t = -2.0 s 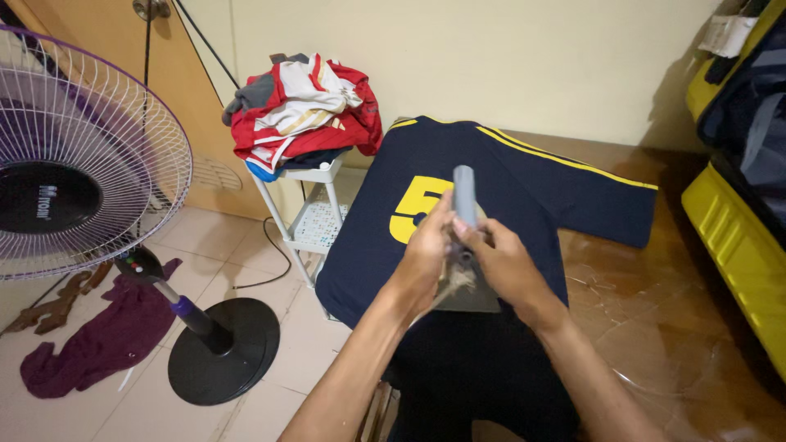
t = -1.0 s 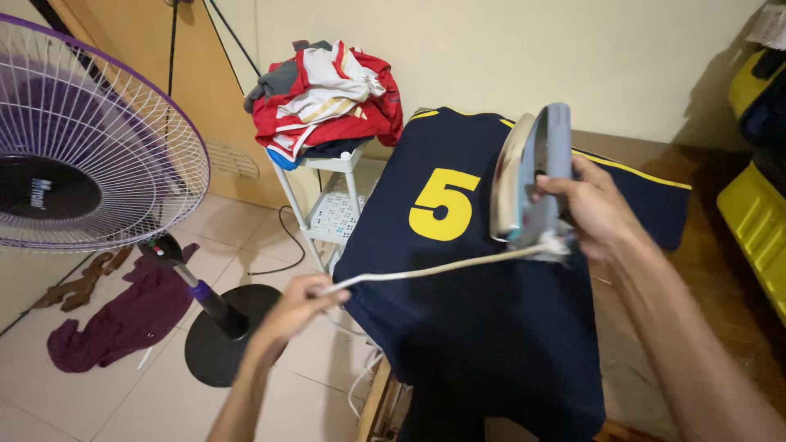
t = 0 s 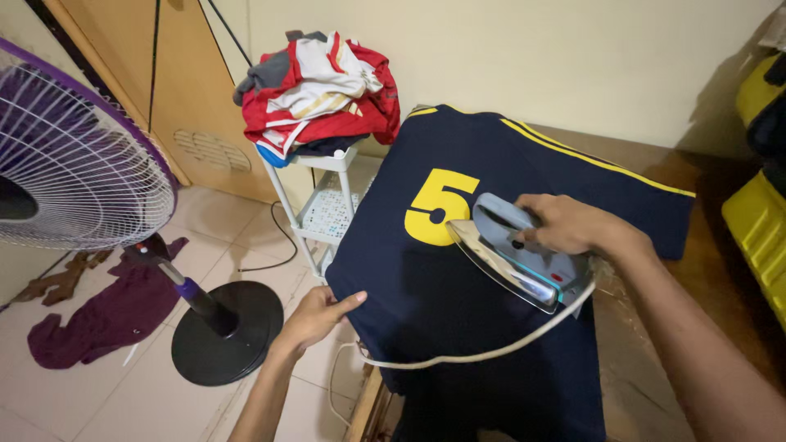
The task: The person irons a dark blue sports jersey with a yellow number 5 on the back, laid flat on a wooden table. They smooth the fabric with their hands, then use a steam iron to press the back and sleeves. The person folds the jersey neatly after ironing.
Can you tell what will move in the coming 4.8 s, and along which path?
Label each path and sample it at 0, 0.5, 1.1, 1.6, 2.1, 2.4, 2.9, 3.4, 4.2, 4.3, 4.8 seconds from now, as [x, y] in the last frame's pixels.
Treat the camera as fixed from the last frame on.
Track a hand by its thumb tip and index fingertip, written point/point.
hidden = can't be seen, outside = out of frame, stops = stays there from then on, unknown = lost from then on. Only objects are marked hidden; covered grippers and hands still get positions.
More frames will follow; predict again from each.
grey-blue clothes iron with cord: [522, 255] [511, 260] [492, 262] [481, 268] [480, 276] [479, 296] [477, 301] [480, 307] [494, 309] [493, 311] [488, 334]
left hand: [363, 297]/[354, 315] [351, 302]/[331, 307] [396, 242]/[394, 222] [392, 248]/[394, 225] stops
right hand: [517, 240]/[516, 221] [484, 236]/[499, 234] [461, 234]/[484, 224] [446, 235]/[468, 222] [445, 250]/[466, 237] [443, 279]/[462, 260] [440, 275]/[457, 252] [451, 283]/[462, 265] [457, 260]/[473, 252] [462, 267]/[476, 260] [451, 289]/[472, 286]

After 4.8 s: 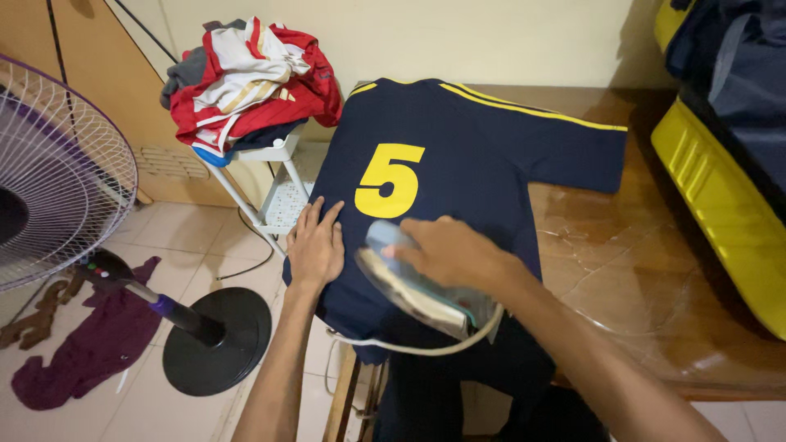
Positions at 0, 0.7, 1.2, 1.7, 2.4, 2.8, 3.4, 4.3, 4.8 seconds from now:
grey-blue clothes iron with cord: [427, 285] [499, 253] [546, 300] [552, 299] [548, 303] [549, 302] [557, 297] [571, 287] [586, 293]
left hand: [338, 228]/[339, 204] [341, 228]/[343, 205] [373, 227]/[368, 200] [488, 259]/[484, 227] stops
right hand: [384, 249]/[410, 244] [491, 199]/[488, 200] [546, 250]/[551, 235] [564, 250]/[591, 224] [551, 253]/[577, 226] [546, 251]/[575, 222] [550, 246]/[580, 213] [568, 236]/[595, 211] [582, 237]/[603, 214]

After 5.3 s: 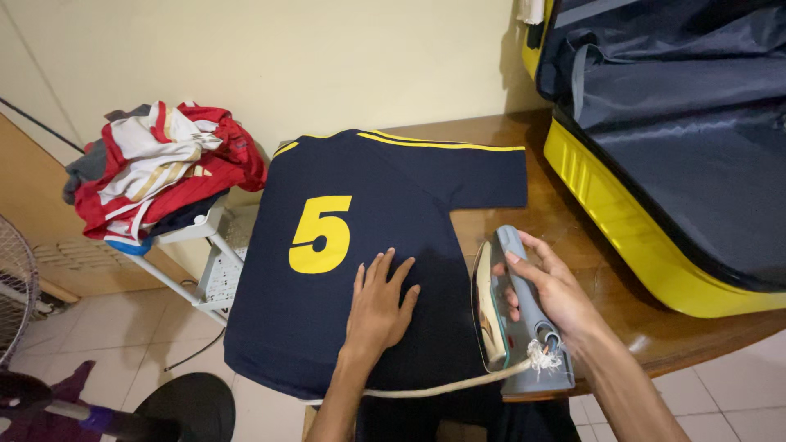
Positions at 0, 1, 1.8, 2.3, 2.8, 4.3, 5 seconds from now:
grey-blue clothes iron with cord: [518, 313] [500, 285] [555, 245] [580, 253] [579, 267] [598, 272] [598, 272]
left hand: [415, 287]/[407, 259] [385, 274]/[404, 276] [312, 349]/[316, 388] [245, 382]/[241, 416] [337, 433]/[337, 437] [414, 222]/[398, 207] [427, 211]/[395, 189]
right hand: [508, 255]/[514, 232] [517, 211]/[501, 214] [539, 185]/[525, 174] [550, 206]/[549, 186] [548, 225]/[553, 204] [557, 225]/[592, 179] [469, 177]/[500, 149]

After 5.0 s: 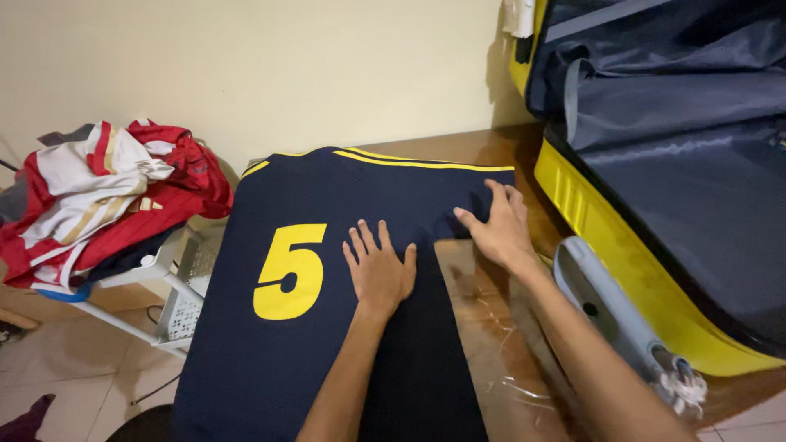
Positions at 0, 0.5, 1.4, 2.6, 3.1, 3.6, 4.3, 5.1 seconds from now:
navy jersey with yellow number 5: [338, 301] [338, 301] [339, 281] [327, 290] [327, 289] [320, 284] [338, 280] [350, 278]
left hand: [412, 248]/[377, 222] [401, 225]/[371, 213] [395, 221]/[375, 204] [321, 193]/[328, 196] [303, 208]/[304, 210] [307, 213]/[304, 209] [362, 209]/[355, 199] [337, 181]/[334, 187]
right hand: [458, 212]/[492, 179] [462, 226]/[494, 203] [482, 215]/[478, 198] [435, 224]/[439, 205] [417, 232]/[419, 228] [387, 248]/[391, 233] [451, 224]/[454, 222] [448, 247]/[459, 232]

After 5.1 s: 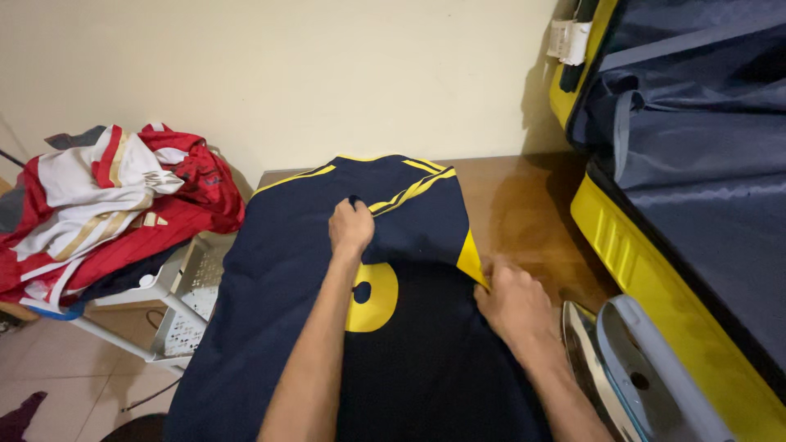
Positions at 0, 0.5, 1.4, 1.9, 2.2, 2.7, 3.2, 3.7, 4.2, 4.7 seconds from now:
navy jersey with yellow number 5: [362, 304] [353, 308] [329, 301] [329, 294] [329, 289] [323, 277] [325, 262] [323, 260] [327, 271] [324, 301]
left hand: [358, 199]/[352, 204] [316, 172]/[321, 183] [258, 169]/[275, 172] [275, 212]/[276, 212] [271, 208]/[246, 192] [397, 195]/[401, 179] [430, 189]/[422, 163] [426, 182]/[419, 158] [392, 201]/[388, 181] [374, 301]/[367, 276]
right hand: [478, 287]/[490, 270] [462, 299]/[470, 266] [365, 286]/[368, 263] [380, 288]/[402, 265] [406, 266]/[424, 249] [404, 252]/[425, 224] [412, 251]/[424, 227] [422, 244]/[428, 230] [448, 237]/[442, 229] [461, 248]/[463, 234]

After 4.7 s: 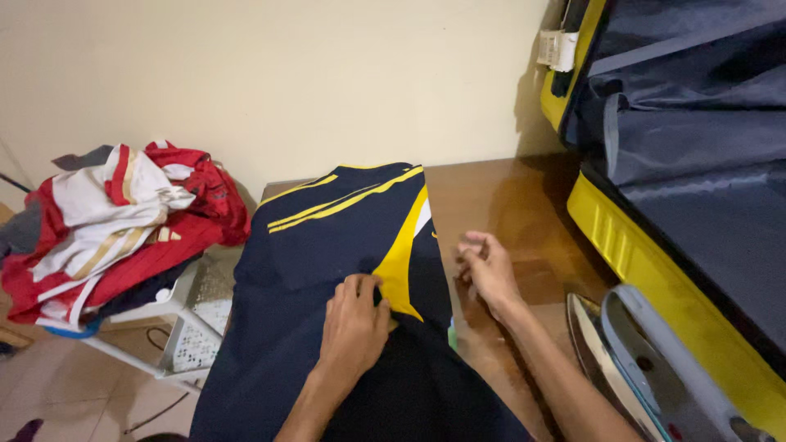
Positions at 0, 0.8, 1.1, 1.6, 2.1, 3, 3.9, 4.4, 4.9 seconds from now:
navy jersey with yellow number 5: [338, 304] [343, 359] [335, 369] [343, 387] [341, 376] [338, 391] [343, 408] [344, 403] [341, 400]
left hand: [386, 301]/[377, 278] [415, 362]/[397, 323] [415, 379]/[406, 360] [408, 418]/[408, 413] [400, 441]/[379, 406] outside outside outside outside
right hand: [463, 246]/[464, 233] outside/[479, 407] outside/[464, 399] outside [462, 439]/[489, 435] outside outside outside outside

